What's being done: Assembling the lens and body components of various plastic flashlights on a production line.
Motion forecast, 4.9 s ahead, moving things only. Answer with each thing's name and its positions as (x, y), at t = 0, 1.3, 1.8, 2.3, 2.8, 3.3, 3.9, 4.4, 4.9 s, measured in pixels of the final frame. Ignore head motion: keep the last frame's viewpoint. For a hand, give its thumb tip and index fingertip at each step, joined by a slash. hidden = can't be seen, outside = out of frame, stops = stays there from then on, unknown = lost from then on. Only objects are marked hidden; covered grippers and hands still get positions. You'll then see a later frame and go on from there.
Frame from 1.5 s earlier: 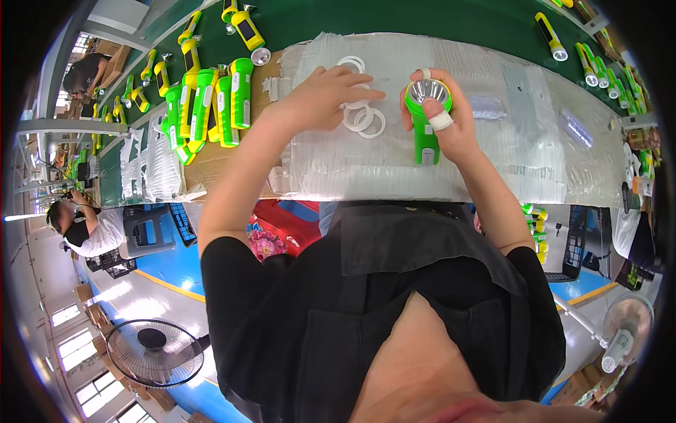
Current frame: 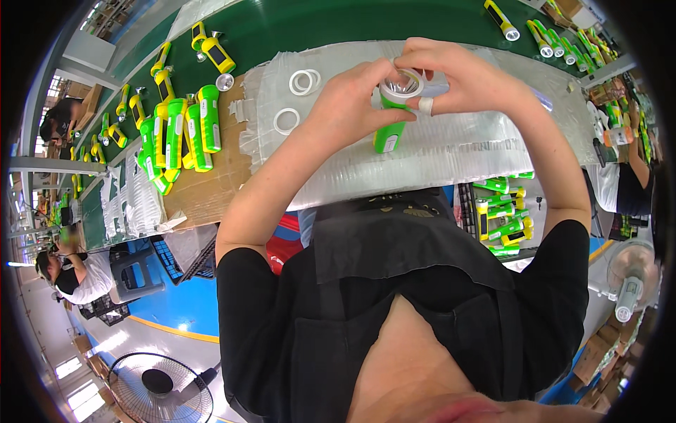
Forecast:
green and yellow flashlight: (393, 116) (394, 125) (414, 106) (368, 29) (460, 11) stops
green and yellow flashlight: (217, 55) (217, 55) (217, 55) (217, 55) (267, 21) (423, 101) (424, 159) (461, 140) (425, 140)
white plastic ring: (401, 85) (408, 83) (448, 75) (402, 11) (470, 19) stops
left hand: (407, 115)/(396, 80) (417, 107)/(407, 80) (419, 140)/(410, 53) (348, 47)/(333, 16) (292, 45)/(284, 36) (387, 82)/(387, 57) (417, 136)/(434, 113) (402, 113)/(401, 82) (397, 123)/(412, 103)
right hand: (416, 100)/(402, 67) (410, 91)/(415, 67) (444, 90)/(440, 52) (409, 8)/(404, 7) (425, 16)/(423, 12) (410, 98)/(395, 91) (400, 126)/(383, 120) (455, 113)/(431, 105) (408, 119)/(391, 111)

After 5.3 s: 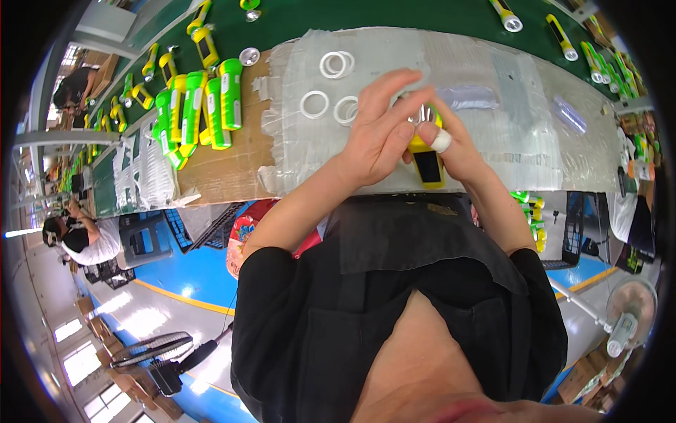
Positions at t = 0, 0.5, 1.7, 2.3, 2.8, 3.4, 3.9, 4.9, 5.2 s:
green and yellow flashlight: (427, 151) (416, 97) (442, 112) (438, 109) (433, 115) (427, 117) (422, 106) outside (489, 8)
green and yellow flashlight: (249, 4) (249, 4) (249, 4) (249, 4) (249, 4) (249, 4) (249, 4) (249, 4) outside
white plastic ring: (314, 104) (315, 82) (447, 81) (450, 79) (454, 74) (439, 74) (410, 63) outside (490, 21)
clear plastic lens: (421, 114) (410, 69) (442, 76) (448, 76) hidden hidden hidden (463, 7) (493, 30)
left hand: (404, 117)/(420, 93) (331, 104)/(318, 94) (450, 109)/(431, 71) (451, 110)/(438, 76) (458, 103)/(446, 71) (444, 92)/(440, 66) (419, 79)/(402, 53) outside outside
right hand: (420, 117)/(404, 94) (405, 74)/(394, 54) (458, 96)/(447, 67) (461, 99)/(450, 64) (455, 86)/(464, 62) (422, 72)/(446, 52) (400, 110)/(410, 102) outside (499, 11)/outside

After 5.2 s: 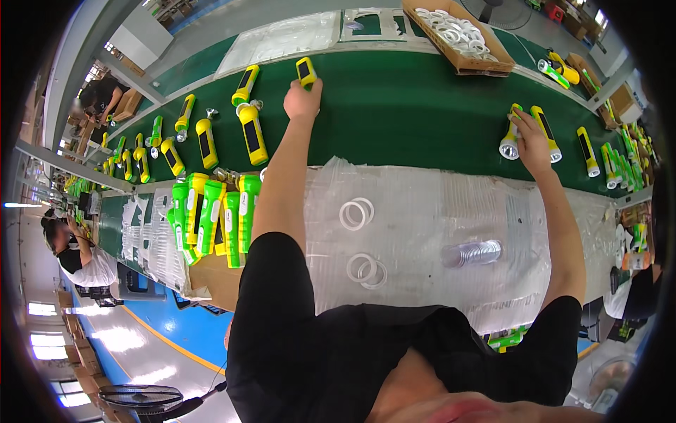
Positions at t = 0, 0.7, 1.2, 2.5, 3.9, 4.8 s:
green and yellow flashlight: (512, 132) (556, 228) stops
green and yellow flashlight: (306, 74) (462, 304) (429, 371) (458, 356) (399, 371) (395, 369)
white plastic ring: (510, 150) (553, 247) stops
clear plastic lens: (510, 151) (547, 215) hidden hidden hidden hidden
left hand: (325, 81)/(297, 81) (423, 246)/(420, 222) (429, 315)/(447, 301) (411, 260)/(422, 232) (403, 325)/(426, 301) (406, 326)/(403, 263)
right hand: (521, 133)/(510, 114) (433, 272)/(450, 225) (419, 312)/(410, 287) (470, 316)/(449, 283) (402, 329)/(393, 296) (394, 333)/(393, 296)

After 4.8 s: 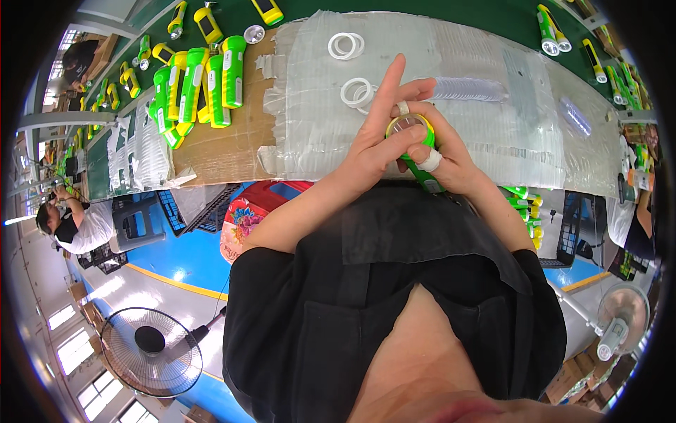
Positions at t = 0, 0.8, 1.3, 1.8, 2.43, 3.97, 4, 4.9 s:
green and yellow flashlight: (418, 153) (414, 143) (403, 99) (393, 99) (413, 98) (402, 92) (404, 91) (418, 130)
white plastic ring: (356, 92) (356, 92) (352, 90) (374, 69) (429, 70) (408, 57) (409, 57) (413, 100)
clear plastic lens: (407, 130) (408, 125) (404, 75) (413, 71) (424, 67) (409, 50) (410, 51) (409, 95)
left hand: (419, 128)/(401, 57) (421, 126)/(417, 65) (357, 107)/(349, 90) (383, 103)/(374, 75) (434, 110)/(421, 73) (423, 90)/(400, 59) (421, 85)/(398, 56) (452, 133)/(467, 81)
right hand: (405, 149)/(396, 108) (403, 149)/(399, 102) (403, 78)/(394, 56) (386, 78)/(381, 48) (441, 91)/(432, 54) (410, 89)/(420, 54) (402, 104)/(413, 69) (395, 170)/(390, 139)

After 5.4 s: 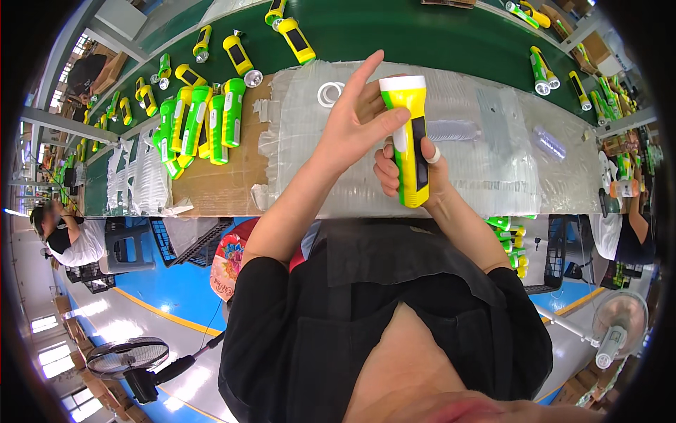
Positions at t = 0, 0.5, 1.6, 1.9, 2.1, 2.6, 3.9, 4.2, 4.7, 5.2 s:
green and yellow flashlight: (408, 141) (389, 61) (490, 66) stops
green and yellow flashlight: (297, 40) (297, 40) (427, 100) (419, 161) (411, 179) (425, 182) (403, 187) (399, 146) (383, 137) (389, 142)
white plastic ring: (402, 84) (403, 61) (489, 62) stops
white plastic ring: hidden (352, 140) (352, 140) (352, 140) (352, 140) (352, 140) (352, 140) (352, 140) (347, 100) (376, 108)
clear plastic lens: (396, 104) (402, 69) (484, 56) (484, 56) hidden hidden hidden hidden hidden hidden
clear plastic lens: hidden hidden hidden hidden hidden hidden (400, 152) (403, 117) (382, 112) (379, 110)
left hand: (409, 117)/(379, 53) (399, 85)/(375, 18) (402, 146)/(412, 117) (379, 76)/(417, 95) (382, 93)/(407, 107) (405, 138)/(409, 113) (389, 158)/(407, 136) (356, 152)/(351, 121) (351, 122)/(339, 74) (375, 140)/(379, 111)
right hand: (434, 140)/(384, 150) (406, 92)/(414, 50) (429, 70)/(409, 73) (420, 139)/(393, 131) (401, 156)/(384, 145) (427, 145)/(411, 133) (397, 157)/(383, 142) (399, 122)/(386, 102) (375, 118)/(368, 99) (383, 116)/(380, 85)

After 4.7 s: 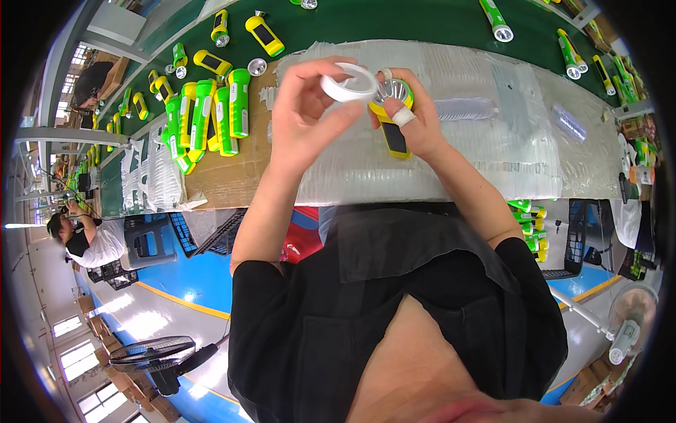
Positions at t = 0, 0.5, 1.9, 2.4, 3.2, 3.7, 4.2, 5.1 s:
green and yellow flashlight: (393, 119) (401, 126) (417, 134) (418, 135) (409, 136) (403, 167) outside (502, 7)
green and yellow flashlight: (301, 2) (301, 2) (301, 2) (301, 2) (301, 2) (301, 2) (301, 2) (443, 64)
white plastic ring: (350, 82) (383, 89) (433, 97) (434, 97) (424, 93) (392, 124) (436, 19) (514, 22)
clear plastic lens: (392, 92) (392, 92) (434, 95) (435, 94) (411, 111) (394, 123) (436, 21) (515, 23)
left hand: (358, 105)/(342, 55) (386, 122)/(388, 91) (441, 121)/(434, 91) (444, 121)/(434, 92) (437, 118)/(425, 89) (434, 150)/(434, 131) outside (410, 72)/(401, 58)
right hand: (385, 99)/(377, 79) (393, 96)/(388, 64) (432, 102)/(447, 77) (434, 114)/(451, 83) (417, 96)/(438, 71) (398, 203)/(395, 187) (436, 8)/outside (423, 87)/(412, 43)

